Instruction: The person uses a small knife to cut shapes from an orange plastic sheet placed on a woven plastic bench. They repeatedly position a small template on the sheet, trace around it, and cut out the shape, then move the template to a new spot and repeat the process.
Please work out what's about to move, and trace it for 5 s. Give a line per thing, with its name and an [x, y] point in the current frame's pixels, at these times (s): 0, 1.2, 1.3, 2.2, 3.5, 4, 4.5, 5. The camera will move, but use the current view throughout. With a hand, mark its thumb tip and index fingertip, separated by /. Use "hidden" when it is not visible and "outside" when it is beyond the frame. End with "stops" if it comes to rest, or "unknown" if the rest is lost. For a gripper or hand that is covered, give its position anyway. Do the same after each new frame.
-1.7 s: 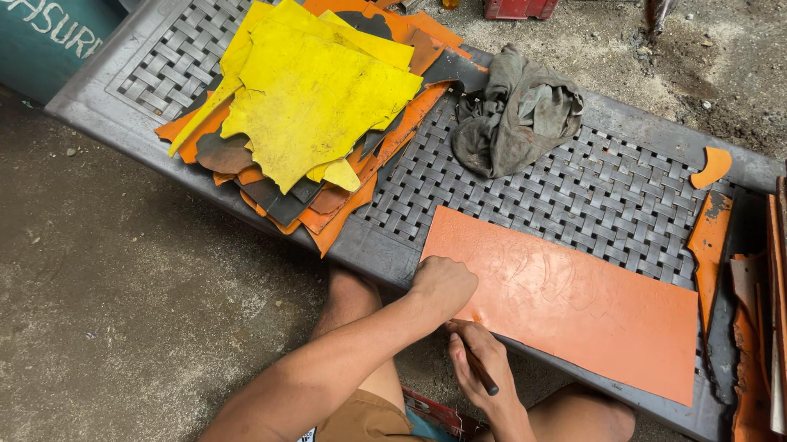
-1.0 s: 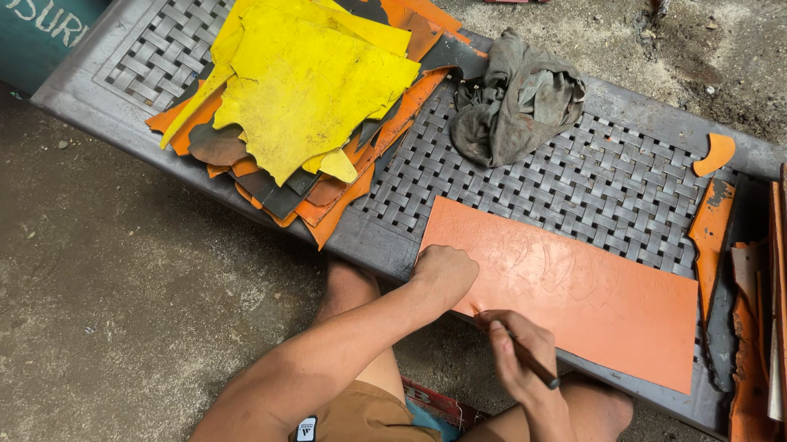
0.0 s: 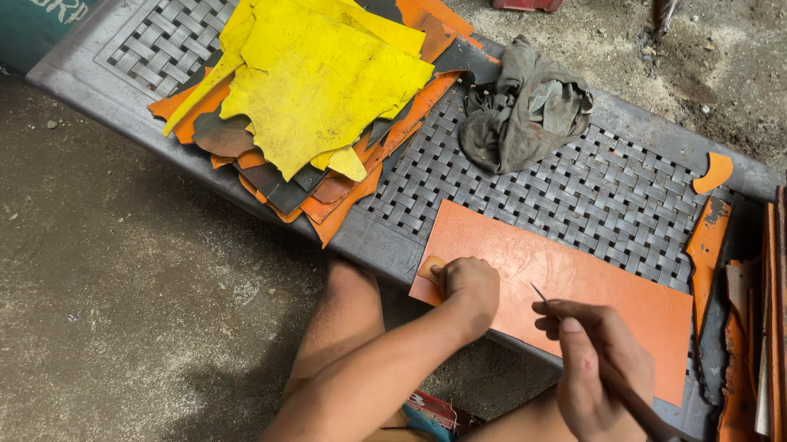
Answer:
wooden-handled pointed knife: [605, 371] [429, 238] [427, 224] [544, 252] [586, 306] [531, 295] [515, 297] [515, 297]
small curved orange template: [433, 270] [438, 284] [438, 286] [434, 271] [466, 248] [486, 257] stops
rectangular orange plastic sheet: [556, 300] [556, 300] [556, 300] [556, 300] [563, 283] [566, 277] stops
left hand: [457, 293]/[455, 286] [461, 291]/[452, 281] [462, 289]/[453, 280] [465, 308]/[462, 315] [436, 243]/[453, 229] [482, 280]/[475, 238] [479, 279]/[475, 247] [471, 278]/[474, 247]
right hand: [565, 316]/[553, 305] [399, 255]/[411, 254] [400, 242]/[414, 248] [518, 233]/[522, 225] [556, 292]/[586, 275] [504, 287]/[513, 270] [486, 286]/[492, 268] [485, 285]/[492, 269]

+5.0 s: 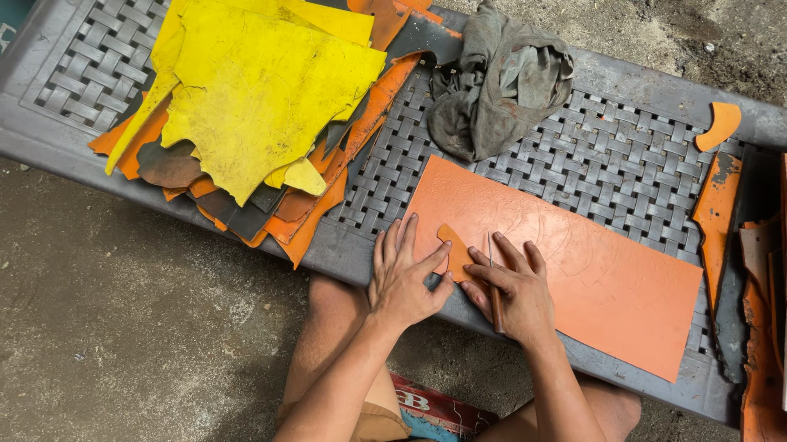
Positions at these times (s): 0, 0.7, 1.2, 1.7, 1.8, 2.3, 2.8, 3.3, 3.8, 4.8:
wooden-handled pointed knife: [494, 295] [499, 294] [499, 295] [499, 295] [500, 294] [500, 295] [499, 295] [499, 296] [497, 296] [517, 212]
right hand: [461, 286]/[468, 267] [463, 289]/[473, 272] [463, 292]/[474, 274] [464, 290]/[475, 271] [464, 290]/[475, 272] [468, 287]/[473, 271] [468, 286]/[471, 272] [469, 286]/[472, 273] [469, 286]/[471, 274] [487, 200]/[474, 218]

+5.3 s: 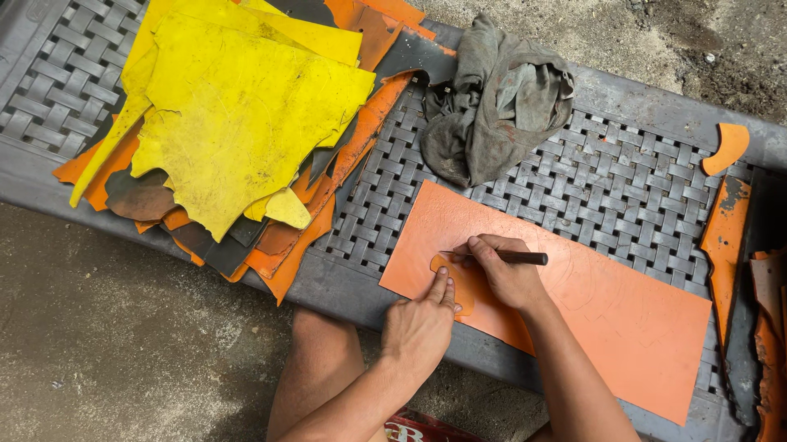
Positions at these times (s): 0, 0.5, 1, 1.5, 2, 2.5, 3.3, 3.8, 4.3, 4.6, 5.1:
wooden-handled pointed knife: [504, 255] [487, 295] [483, 293] [502, 284] [498, 252] [478, 298] stops
left hand: [452, 308]/[444, 281] [452, 310]/[441, 288] [451, 313]/[444, 291] [450, 311]/[441, 286] [454, 304]/[442, 283] [454, 307]/[442, 289] [450, 305]/[441, 283] [432, 296]/[437, 281] [453, 311]/[438, 284] stops
right hand: [474, 240]/[459, 253] [460, 283]/[463, 272] [459, 286]/[460, 275] [468, 268]/[465, 263] [474, 237]/[457, 252] [459, 283]/[456, 265] [460, 287]/[458, 273] stops

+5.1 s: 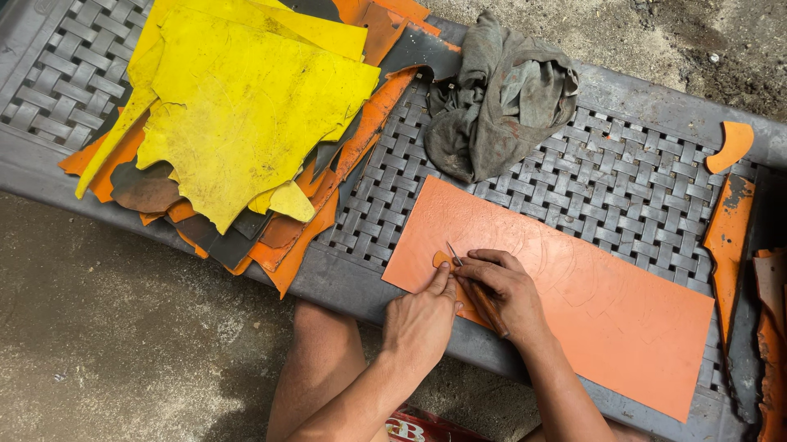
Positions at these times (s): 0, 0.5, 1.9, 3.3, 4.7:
wooden-handled pointed knife: [481, 297] [481, 297] [504, 254] [520, 355] [466, 378]
small curved orange template: [454, 277] [454, 276] [459, 279] hidden [443, 260]
left hand: [458, 305]/[446, 283] [457, 303]/[447, 279] [447, 304]/[441, 301] [462, 290]/[457, 293] [467, 288]/[472, 287]
right hand: [462, 282]/[458, 267] [463, 280]/[459, 265] [473, 236]/[462, 254] [491, 323]/[476, 329] [453, 352]/[464, 362]

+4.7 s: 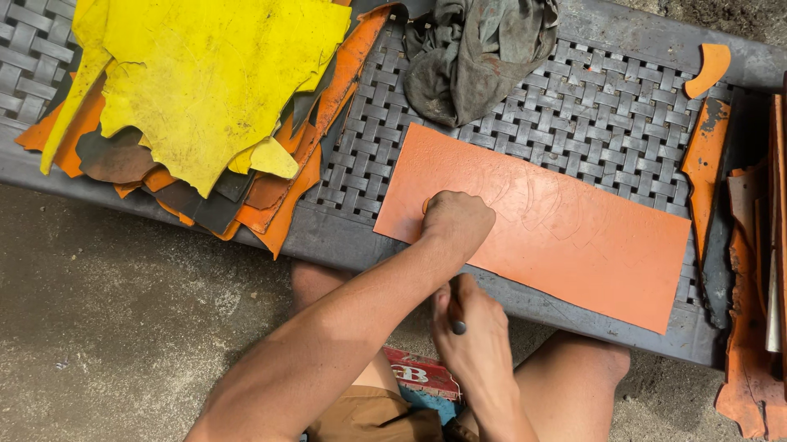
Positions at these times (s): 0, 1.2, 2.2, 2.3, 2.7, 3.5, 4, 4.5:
wooden-handled pointed knife: [455, 313] [418, 211] [416, 143] [422, 146] [462, 145] [574, 260] [576, 260] [535, 274]
small curved orange template: [427, 206] [448, 244] [431, 219] [432, 221] [433, 219] [377, 211] [437, 231] [479, 230]
left hand: [452, 232]/[457, 231] [457, 236]/[451, 225] [450, 236]/[439, 219] [452, 237]/[440, 220] [457, 235]/[446, 219] [399, 238]/[353, 226] [406, 218]/[416, 206] [486, 264]/[470, 228]
right hand: [440, 290]/[453, 299] [391, 210]/[405, 203] [396, 160]/[407, 171] [401, 154]/[414, 167] [434, 151]/[443, 167] [558, 246]/[573, 239] [561, 247]/[572, 240] [501, 269]/[505, 246]

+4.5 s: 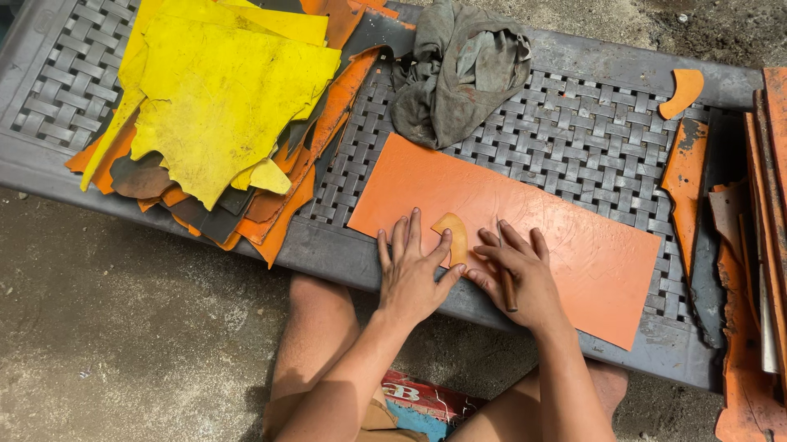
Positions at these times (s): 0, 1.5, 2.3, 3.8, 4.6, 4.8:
wooden-handled pointed knife: [507, 277] [503, 274] [504, 274] [504, 274] [491, 180] [506, 194]
right hand: [473, 273]/[479, 252] [471, 275]/[474, 258] [474, 273]/[474, 260] [471, 278]/[477, 261] [465, 172]/[470, 196] [477, 184]/[479, 208]

